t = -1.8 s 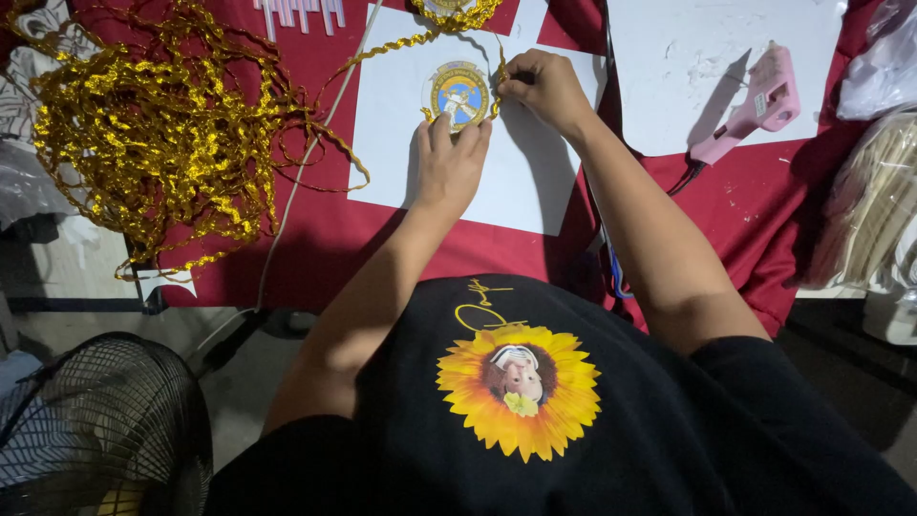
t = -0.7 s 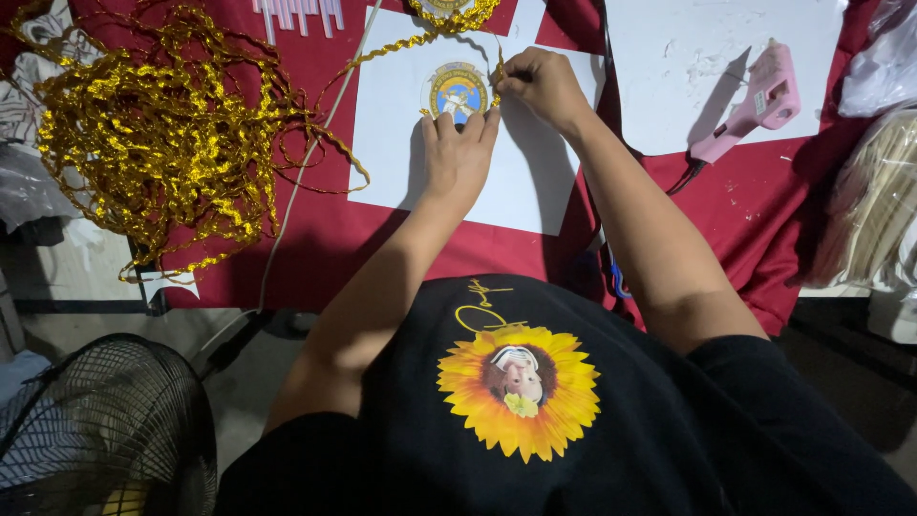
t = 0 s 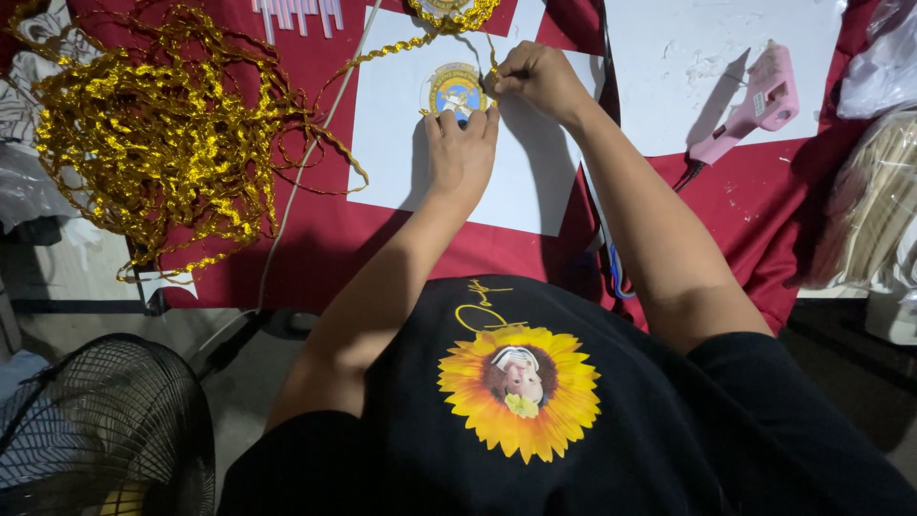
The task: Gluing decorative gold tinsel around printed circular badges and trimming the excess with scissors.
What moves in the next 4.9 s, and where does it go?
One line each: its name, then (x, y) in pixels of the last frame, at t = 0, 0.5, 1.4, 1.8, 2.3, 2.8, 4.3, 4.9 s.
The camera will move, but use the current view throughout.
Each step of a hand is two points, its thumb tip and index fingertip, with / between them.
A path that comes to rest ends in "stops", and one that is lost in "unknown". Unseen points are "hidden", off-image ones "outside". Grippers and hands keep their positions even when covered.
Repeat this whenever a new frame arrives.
right hand: (497, 88)/(501, 77) (494, 83)/(497, 75) (498, 85)/(503, 78) (493, 84)/(496, 74) (505, 88)/(504, 77) (504, 93)/(500, 81) (510, 91)/(501, 77) (514, 104)/(502, 82)

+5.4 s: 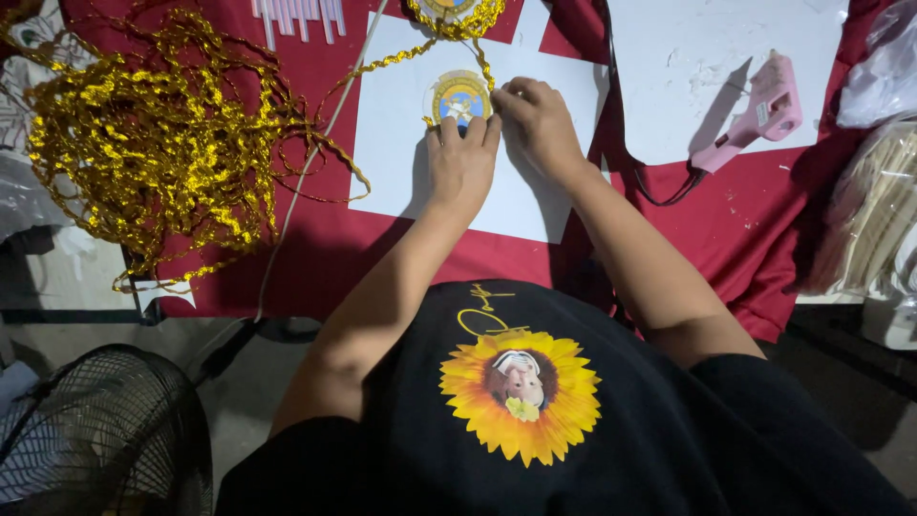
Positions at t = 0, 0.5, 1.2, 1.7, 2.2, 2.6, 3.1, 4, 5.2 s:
round printed badge: (460, 102) (456, 101) (457, 100) (456, 99) (458, 99) (460, 105) (463, 98) (466, 106) (376, 101)
gold tinsel strand: (489, 80) (485, 79) (490, 94) (490, 95) (492, 93) (492, 90) (494, 79) (501, 79) (374, 43)
left hand: (483, 143)/(493, 116) (468, 141)/(483, 114) (461, 128)/(454, 129) (475, 159)/(473, 149) (484, 164)/(484, 156) (454, 139)/(443, 141) (423, 97)/(423, 95) (443, 90)/(420, 72) (387, 92)/(404, 76)
right hand: (509, 115)/(494, 92) (496, 112)/(489, 92) (543, 60)/(542, 73) (504, 155)/(501, 140) (535, 90)/(522, 92) (507, 128)/(502, 111) (505, 113)/(502, 97) (519, 100)/(513, 101) (499, 183)/(482, 153)

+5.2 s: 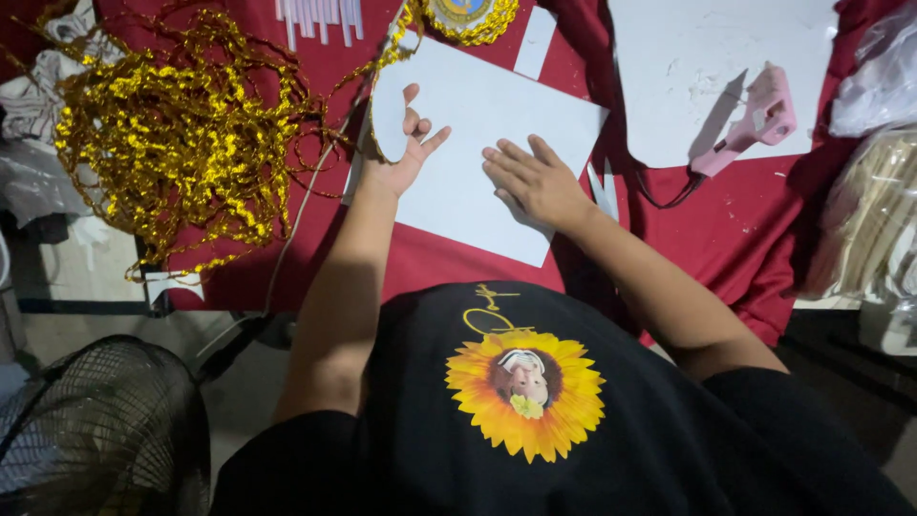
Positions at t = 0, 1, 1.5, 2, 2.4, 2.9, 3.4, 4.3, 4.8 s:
round printed badge: (387, 112) (435, 125) (428, 122) (424, 113) (426, 111) (438, 119) (497, 136) stops
gold tinsel strand: (387, 57) (478, 88) (477, 93) (479, 92) (481, 93) (509, 84) (541, 127) (484, 86) (502, 103)
white paper work sheet: (476, 148) (478, 144) (508, 160) stops
left hand: (398, 103)/(414, 89) (426, 97)/(429, 70) (462, 156)/(455, 134) (439, 150)/(445, 133) (453, 155)/(463, 139) (466, 154)/(469, 140) (413, 128)/(398, 127) (204, 121)/(217, 112) (491, 183)/(484, 164)
right hand: (502, 192)/(487, 162) (518, 93)/(535, 48) (513, 132)/(510, 139) (517, 97)/(523, 101) (527, 76)/(525, 82) (521, 84)/(525, 83) (598, 124)/(601, 123) (674, 60)/(668, 79) unknown

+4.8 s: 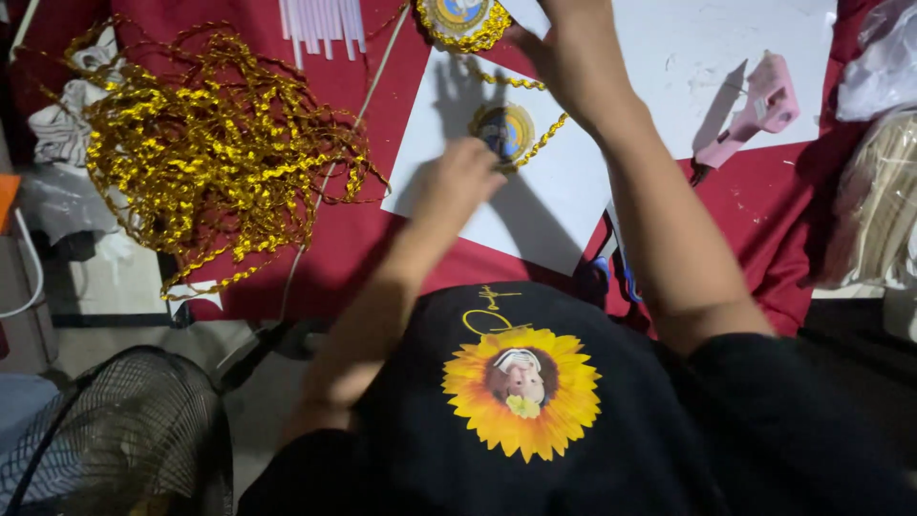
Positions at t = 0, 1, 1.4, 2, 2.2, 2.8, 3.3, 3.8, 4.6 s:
round printed badge: (503, 133) (488, 122) (487, 123) (491, 119) (498, 122) (497, 126) (495, 118) stops
gold tinsel strand: (503, 99) (533, 125) (551, 110) (468, 99) (477, 102) stops
pink hot glue gun: (759, 107) (759, 107) (759, 107) (759, 107) (759, 107) (816, 81) (571, 150) (545, 145) (537, 143)
left hand: (495, 179)/(487, 160) (473, 171)/(474, 153) (487, 173)/(479, 155) (487, 151)/(477, 151) (488, 147)/(477, 149) (483, 152)/(470, 153) stops

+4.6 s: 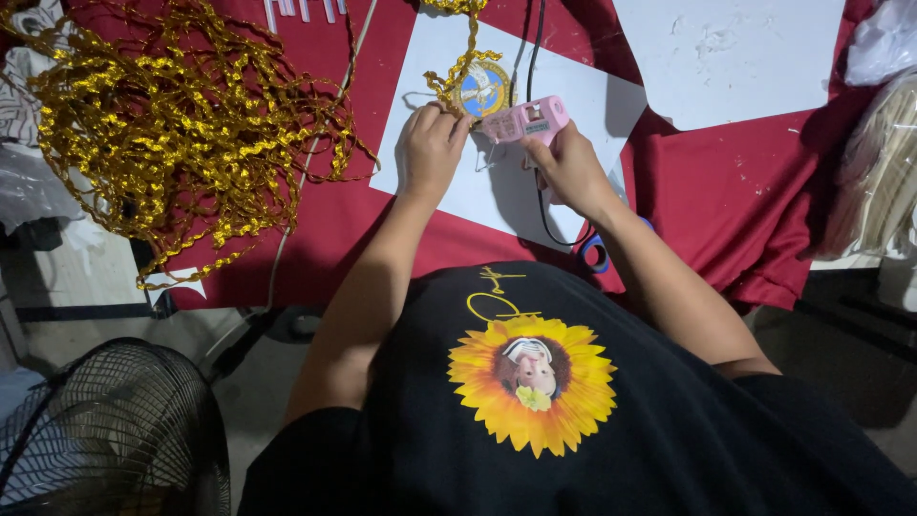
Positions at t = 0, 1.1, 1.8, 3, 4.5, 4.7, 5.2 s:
pink hot glue gun: (527, 123) (536, 123) (549, 125) (571, 116) (793, 52) stops
left hand: (467, 120)/(454, 126) (469, 120)/(456, 124) (469, 119)/(456, 124) (469, 121)/(455, 125) (469, 123)/(455, 127) (468, 121)/(453, 129) (445, 128)/(448, 116)
right hand: (527, 140)/(541, 139) (535, 139)/(543, 140) (548, 138)/(554, 133) (568, 128)/(571, 126) (775, 70)/(807, 63) (793, 109)/(812, 94) (455, 103)/(463, 94)

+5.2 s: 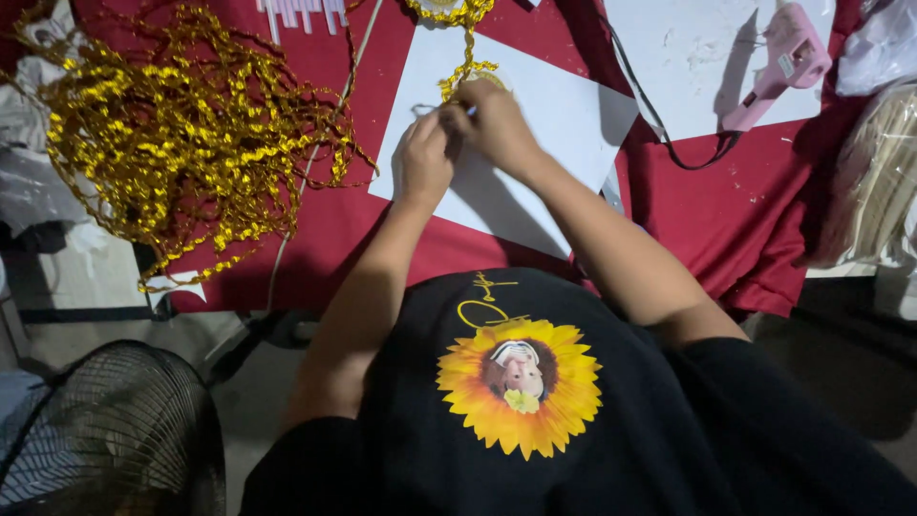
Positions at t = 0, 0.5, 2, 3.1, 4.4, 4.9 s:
gold tinsel strand: (460, 76) (510, 122) (518, 118) (513, 115) (505, 117) (505, 119)
left hand: (443, 136)/(445, 124) (459, 144)/(460, 132) (468, 156)/(486, 132) (470, 154)/(486, 131) (462, 159)/(477, 133) (460, 148)/(457, 141)
right hand: (451, 111)/(460, 103) (520, 129)/(508, 131) (524, 123)/(521, 115) (521, 115)/(519, 107) (517, 155)/(499, 127) (511, 161)/(496, 132)

